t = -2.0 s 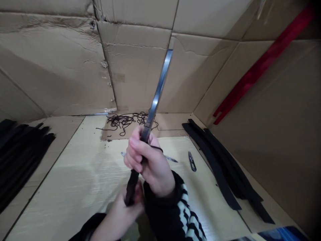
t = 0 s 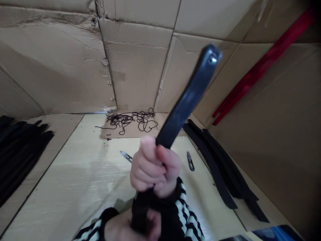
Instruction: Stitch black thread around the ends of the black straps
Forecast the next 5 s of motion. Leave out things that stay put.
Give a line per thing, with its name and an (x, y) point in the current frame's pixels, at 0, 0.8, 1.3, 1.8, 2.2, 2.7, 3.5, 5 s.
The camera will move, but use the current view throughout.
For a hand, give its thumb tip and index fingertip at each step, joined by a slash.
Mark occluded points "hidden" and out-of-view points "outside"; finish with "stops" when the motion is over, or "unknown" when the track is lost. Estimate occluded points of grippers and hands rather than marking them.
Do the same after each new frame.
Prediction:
black strap with glossy plastic insert: (164, 139) (158, 145) (142, 145) (157, 140) (153, 147) (165, 142) (142, 156) (120, 142)
black thread: hidden hidden hidden (160, 160) (155, 151) (149, 145) (143, 138) (138, 161)
left hand: (155, 225)/(148, 222) (143, 194)/(142, 198) unknown
right hand: (156, 143)/(155, 159) (142, 157)/(145, 166) (137, 148)/(135, 164) (151, 143)/(149, 152) (154, 122)/(142, 141) (164, 144)/(158, 155) (142, 116)/(139, 129) (111, 173)/(95, 166)

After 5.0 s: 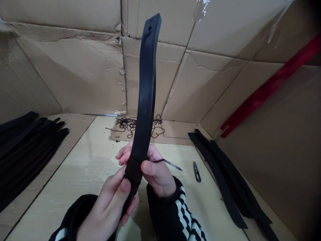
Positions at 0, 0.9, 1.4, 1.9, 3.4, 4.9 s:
black strap with glossy plastic insert: (140, 144) (132, 137) (135, 129) (127, 134) (136, 137) (168, 155)
black thread: (160, 161) (165, 158) (141, 179) (146, 149) (152, 178) (160, 171)
left hand: (129, 174)/(129, 208) (136, 152)/(139, 155) (134, 149)/(132, 155) (126, 145)/(132, 152) (125, 140)/(137, 165) outside/(134, 236)
right hand: (139, 168)/(123, 161) (138, 148)/(142, 155) (132, 148)/(135, 130) (131, 147)/(129, 145) (130, 149)/(126, 145) (159, 144)/(160, 150)

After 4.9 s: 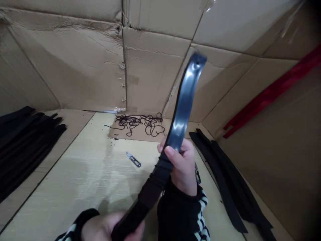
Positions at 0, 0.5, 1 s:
black strap with glossy plastic insert: (168, 157) (164, 161) (182, 156)
black thread: (160, 175) (153, 176) (169, 179)
left hand: outside (135, 236)/(127, 240) outside/(141, 239)
right hand: (159, 146)/(160, 151) (159, 146)/(160, 154) (166, 157)/(165, 161)

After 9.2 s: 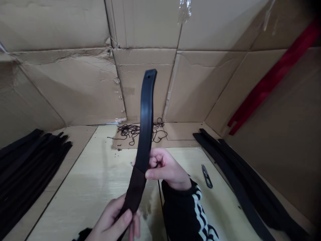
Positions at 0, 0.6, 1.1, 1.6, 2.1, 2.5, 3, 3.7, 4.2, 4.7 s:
black strap with glossy plastic insert: (142, 157) (159, 150) (156, 142) (148, 140) (143, 140) (140, 141) (141, 141) (44, 112) (107, 136) (87, 142)
black thread: (160, 191) (170, 187) (169, 177) (159, 152) (165, 152) (166, 151) (170, 151) (140, 161) (151, 234) (144, 212)
right hand: (141, 177)/(134, 162) (160, 160)/(149, 152) (155, 150)/(147, 150) (159, 144)/(157, 139) (167, 143)/(167, 138) (169, 142)/(170, 136) (175, 141)/(176, 135) (178, 168)/(179, 180) unknown

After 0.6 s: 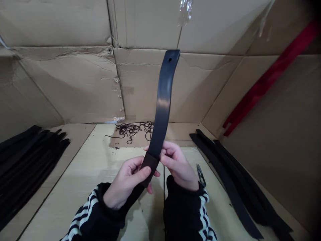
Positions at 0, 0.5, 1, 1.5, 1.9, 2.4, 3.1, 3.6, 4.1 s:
black strap with glossy plastic insert: (155, 147) (152, 140) (145, 138) (141, 138) (138, 139) (138, 139) (46, 107) (106, 133) (86, 138)
black thread: (164, 181) (164, 173) (155, 149) (161, 150) (162, 148) (166, 149) (137, 158) (143, 218) (139, 204)
left hand: (154, 166)/(157, 168) (158, 154)/(155, 156) (145, 145)/(148, 153) (142, 142)/(147, 148) (135, 138)/(146, 146) (134, 138)/(145, 146) (62, 122)/(69, 134) (101, 144)/(98, 151) (78, 144)/(79, 162)
right hand: (156, 156)/(145, 149) (151, 147)/(144, 147) (155, 141)/(154, 137) (163, 140)/(163, 136) (165, 140)/(166, 135) (170, 139)/(172, 134) (173, 165)/(173, 176) outside (170, 235)/outside

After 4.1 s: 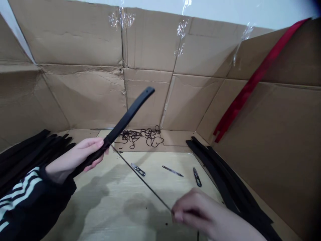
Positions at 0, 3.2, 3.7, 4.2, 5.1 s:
black strap with glossy plastic insert: (110, 138) hidden (104, 201) (111, 190) (129, 198)
black thread: (150, 189) (158, 183) (158, 176) (175, 199) (167, 206)
right hand: (174, 206)/(174, 218) (158, 172)/(164, 185) (157, 167)/(161, 176) (162, 169)/(158, 173) (168, 187)/(159, 172)

